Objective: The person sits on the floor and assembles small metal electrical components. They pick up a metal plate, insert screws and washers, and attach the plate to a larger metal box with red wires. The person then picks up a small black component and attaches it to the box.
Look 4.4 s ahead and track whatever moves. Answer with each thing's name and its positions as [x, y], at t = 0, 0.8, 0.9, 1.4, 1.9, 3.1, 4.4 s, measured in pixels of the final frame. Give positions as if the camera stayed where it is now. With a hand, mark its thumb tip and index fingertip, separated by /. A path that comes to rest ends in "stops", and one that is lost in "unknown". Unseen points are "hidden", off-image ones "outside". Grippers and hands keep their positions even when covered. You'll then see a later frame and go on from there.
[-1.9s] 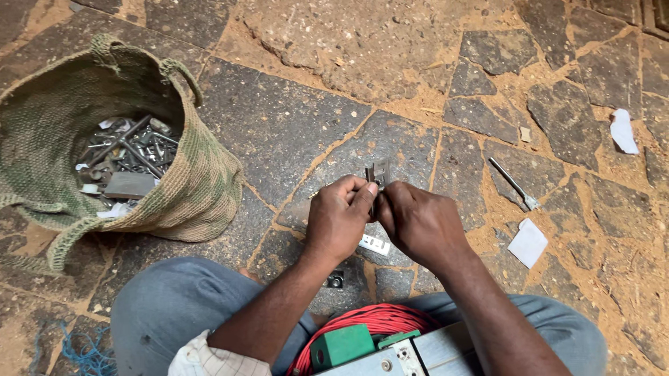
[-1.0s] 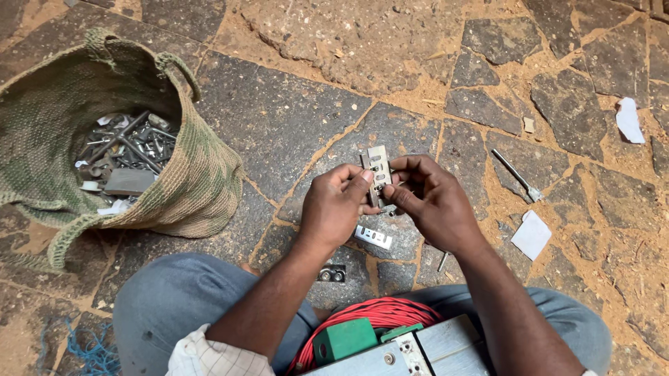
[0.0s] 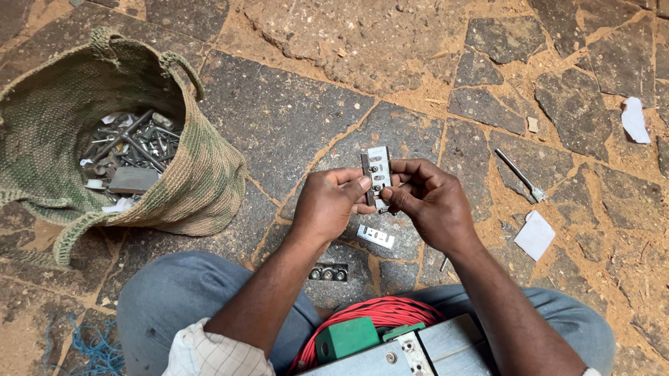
slotted metal blade plate with screws: [378, 178] [353, 149] [340, 139] [332, 130] [356, 147] [371, 156] [386, 167]
small silver washer plate: hidden [329, 225] [329, 225] hidden hidden [371, 170] hidden
left hand: [366, 180]/[368, 175] [340, 156]/[344, 153] [329, 147]/[331, 142] [321, 139]/[327, 137] [348, 151]/[351, 148] [364, 165]/[362, 163] [379, 175]/[381, 169]
right hand: [387, 191]/[389, 168] [378, 184]/[377, 174] [346, 216]/[350, 210] [326, 219]/[330, 213] [399, 171]/[395, 160] [384, 185]/[378, 169] [404, 174]/[402, 167]

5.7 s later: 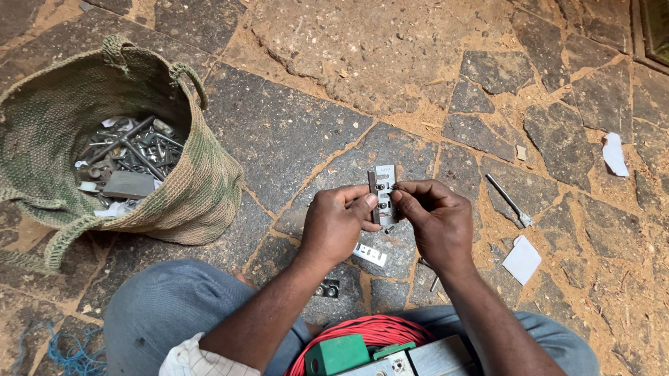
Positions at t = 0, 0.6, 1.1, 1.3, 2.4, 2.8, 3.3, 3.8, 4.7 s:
slotted metal blade plate with screws: [384, 195] [386, 193] [385, 187] [385, 185] [372, 180] [389, 188] [391, 185] [399, 184] [376, 177]
left hand: [374, 198]/[377, 194] [377, 196]/[380, 193] [377, 198]/[377, 192] [377, 197]/[377, 187] [364, 187]/[361, 180] [378, 198]/[377, 191] [384, 203]/[383, 192] [384, 204]/[388, 185] [370, 187]/[366, 177]

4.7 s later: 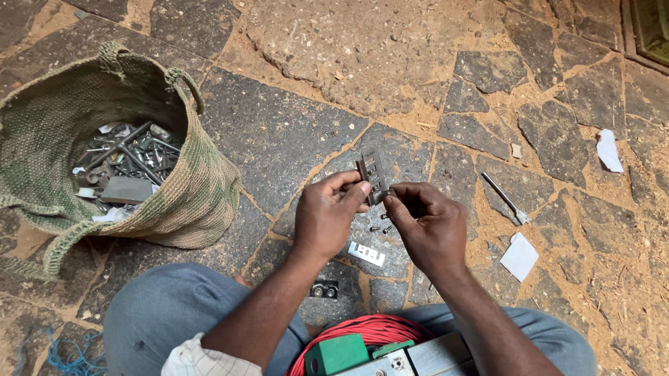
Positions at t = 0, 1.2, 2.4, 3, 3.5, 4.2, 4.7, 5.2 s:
slotted metal blade plate with screws: [372, 176] [364, 175] [359, 183] [399, 196] outside outside outside outside
green and silver electric planer with red cord: [378, 355] [378, 355] [378, 355] [378, 355] outside outside outside outside
small silver washer plate: [386, 195] hidden [331, 242] stops
left hand: [366, 187]/[362, 177] [354, 182]/[352, 174] [350, 187]/[350, 182] [361, 201]/[367, 208] outside/[397, 344] outside/[417, 372] outside/[390, 342] outside/[393, 341]
right hand: [391, 199]/[393, 190] [399, 194]/[397, 188] [376, 192]/[372, 183] [417, 211]/[411, 197] outside outside outside outside

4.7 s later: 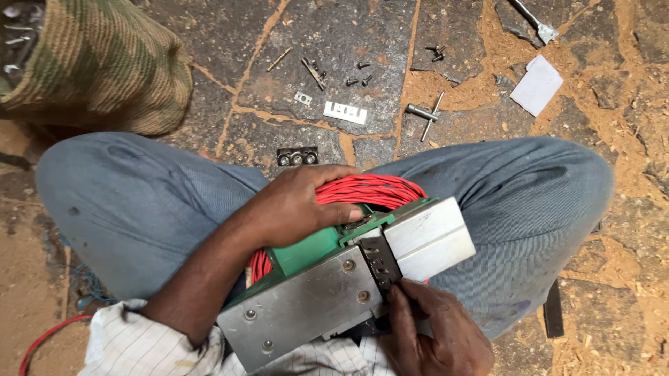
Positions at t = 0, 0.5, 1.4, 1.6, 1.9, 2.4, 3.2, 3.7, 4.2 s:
slotted metal blade plate with screws: [382, 263] [386, 264] [380, 253] [380, 253] [380, 253] [380, 253] [374, 238] stops
green and silver electric planer with red cord: [343, 272] [300, 167] [332, 211] [328, 214] [339, 227] [345, 229] [337, 220] [311, 183] [301, 110]
left hand: [360, 218]/[355, 173] [358, 213]/[356, 169] [372, 221]/[358, 165] [367, 217]/[359, 168] [364, 223]/[360, 169] [367, 230]/[357, 169] [367, 187]/[353, 180] [378, 171]/[366, 174] [379, 167]/[371, 174]
right hand: [393, 290]/[409, 281] [397, 290]/[405, 280] [412, 306]/[429, 289] [400, 312]/[424, 281] [395, 316]/[427, 275] [397, 312]/[424, 278] [405, 311]/[429, 278] [436, 296]/[448, 276] [641, 66]/[649, 63]

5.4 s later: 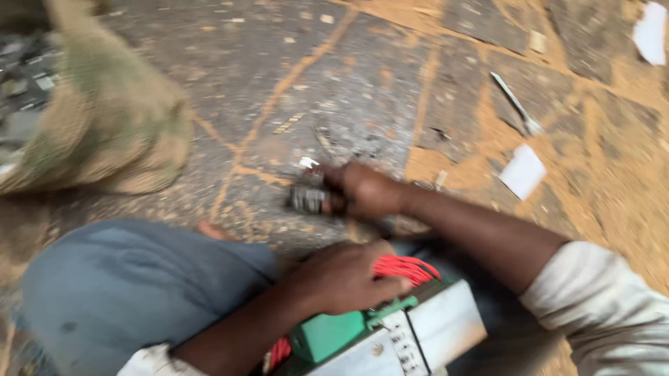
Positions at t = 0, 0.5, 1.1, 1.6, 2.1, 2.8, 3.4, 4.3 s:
black three-hole clamp plate: [310, 198] [553, 337] [597, 341] [641, 345] [569, 338] [431, 338] [418, 301] [404, 353]
green and silver electric planer with red cord: [376, 339] [344, 338] [338, 329] [335, 323] [340, 346] [352, 364] stops
left hand: [403, 287]/[383, 258] [389, 285]/[374, 260] [377, 275]/[366, 259] [371, 269]/[361, 262] [386, 275]/[384, 253] [413, 282]/[418, 278] [408, 280]/[409, 275] [400, 333]/[379, 316]
right hand: [332, 204]/[308, 183] [551, 351]/[572, 327] [544, 311]/[617, 294] outside [553, 353]/[579, 332] [439, 339]/[444, 323] [442, 323]/[444, 301] outside/[422, 364]

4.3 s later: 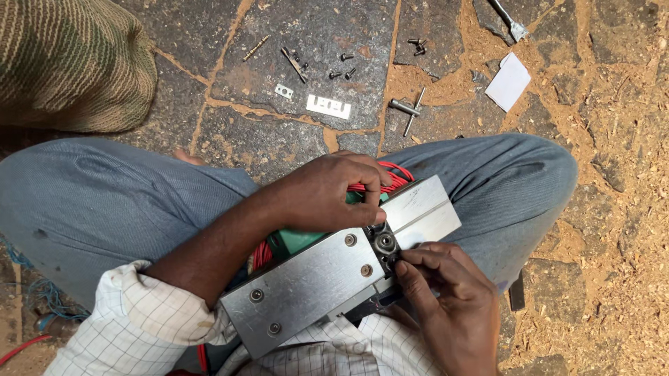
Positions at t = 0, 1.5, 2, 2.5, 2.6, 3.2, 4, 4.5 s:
left hand: [380, 224]/[359, 213] [369, 225]/[382, 193] [371, 217]/[369, 179] [374, 224]/[372, 190] [370, 225]/[366, 194] [371, 232]/[354, 201] [375, 233]/[359, 195] [375, 229]/[360, 195]
right hand: [404, 269]/[405, 254] [394, 274]/[396, 253] [395, 267]/[396, 245] [396, 260]/[396, 244] [394, 262]/[395, 245] [390, 263]/[393, 242] [416, 121]/[424, 109] [336, 70]/[339, 61]

